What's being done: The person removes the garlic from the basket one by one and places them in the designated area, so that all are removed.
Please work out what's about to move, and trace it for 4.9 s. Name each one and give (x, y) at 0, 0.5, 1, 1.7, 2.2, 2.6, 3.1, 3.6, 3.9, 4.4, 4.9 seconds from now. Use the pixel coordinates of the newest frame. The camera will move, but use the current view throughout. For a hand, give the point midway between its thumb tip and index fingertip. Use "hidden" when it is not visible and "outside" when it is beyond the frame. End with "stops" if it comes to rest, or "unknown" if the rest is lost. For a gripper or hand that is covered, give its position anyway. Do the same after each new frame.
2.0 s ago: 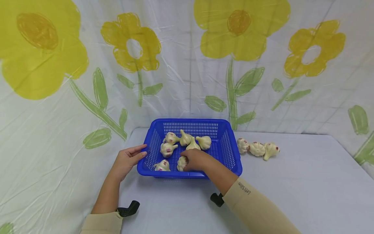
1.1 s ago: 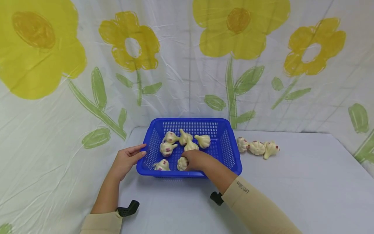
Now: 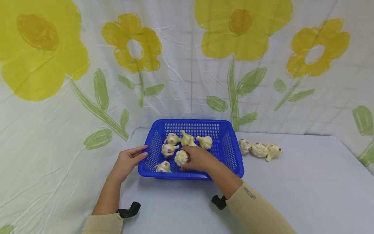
white garlic bulb: (182, 158) (181, 148) (186, 140) (233, 130) (270, 137) (285, 141) (295, 147) (295, 153) (294, 155) (291, 155) (289, 156)
right hand: (177, 160) (175, 148) (181, 140) (230, 130) (266, 134) (282, 139) (291, 145) (292, 151) (290, 154) (287, 154) (285, 155)

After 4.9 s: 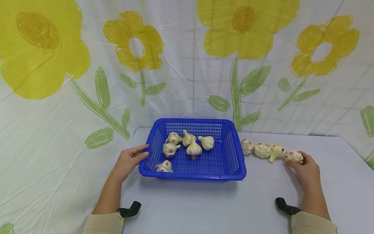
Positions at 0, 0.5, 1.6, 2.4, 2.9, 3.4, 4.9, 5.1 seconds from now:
right hand: (289, 156) (289, 155) (294, 152) (259, 133) (214, 130) (176, 136) (161, 169) (163, 169)

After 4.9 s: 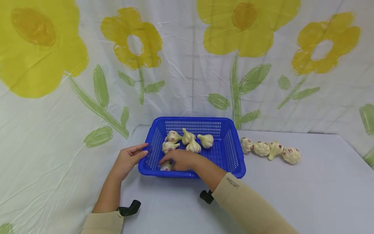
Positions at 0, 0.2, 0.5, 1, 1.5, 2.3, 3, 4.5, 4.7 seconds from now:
white garlic bulb: (167, 167) (168, 167) (171, 167) (172, 166) (173, 164) (172, 160) (169, 148) (224, 135) (236, 132)
right hand: (161, 168) (163, 168) (164, 167) (167, 164) (169, 163) (167, 161) (164, 149) (219, 135) (231, 131)

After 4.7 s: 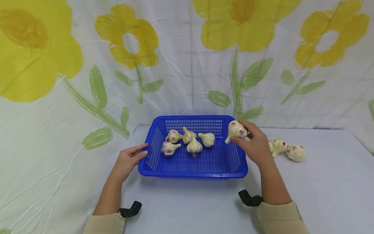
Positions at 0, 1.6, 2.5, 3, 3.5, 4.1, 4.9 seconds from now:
white garlic bulb: (237, 130) hidden (319, 156) (319, 156) (319, 159) stops

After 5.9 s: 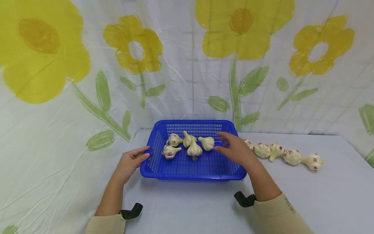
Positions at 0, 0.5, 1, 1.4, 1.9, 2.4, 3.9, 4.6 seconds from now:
white garlic bulb: (194, 150) (194, 150) (193, 150) (193, 151) (192, 154) (196, 159) (192, 144) (221, 147)
right hand: (211, 141) (190, 140) (185, 145) (186, 149) (187, 156) (190, 162) (185, 145) (214, 146)

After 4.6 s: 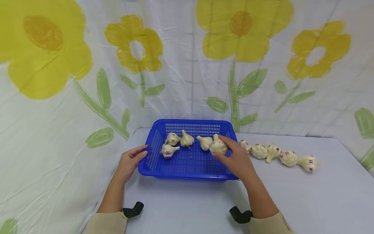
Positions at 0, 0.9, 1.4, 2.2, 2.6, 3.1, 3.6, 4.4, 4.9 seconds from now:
white garlic bulb: (219, 147) (258, 143) (254, 159) (253, 163) (253, 162) (252, 161) (254, 162) (252, 160) (251, 160)
right hand: (212, 146) (252, 140) (248, 156) (246, 160) (247, 160) (247, 158) (249, 157) (250, 156) (251, 152)

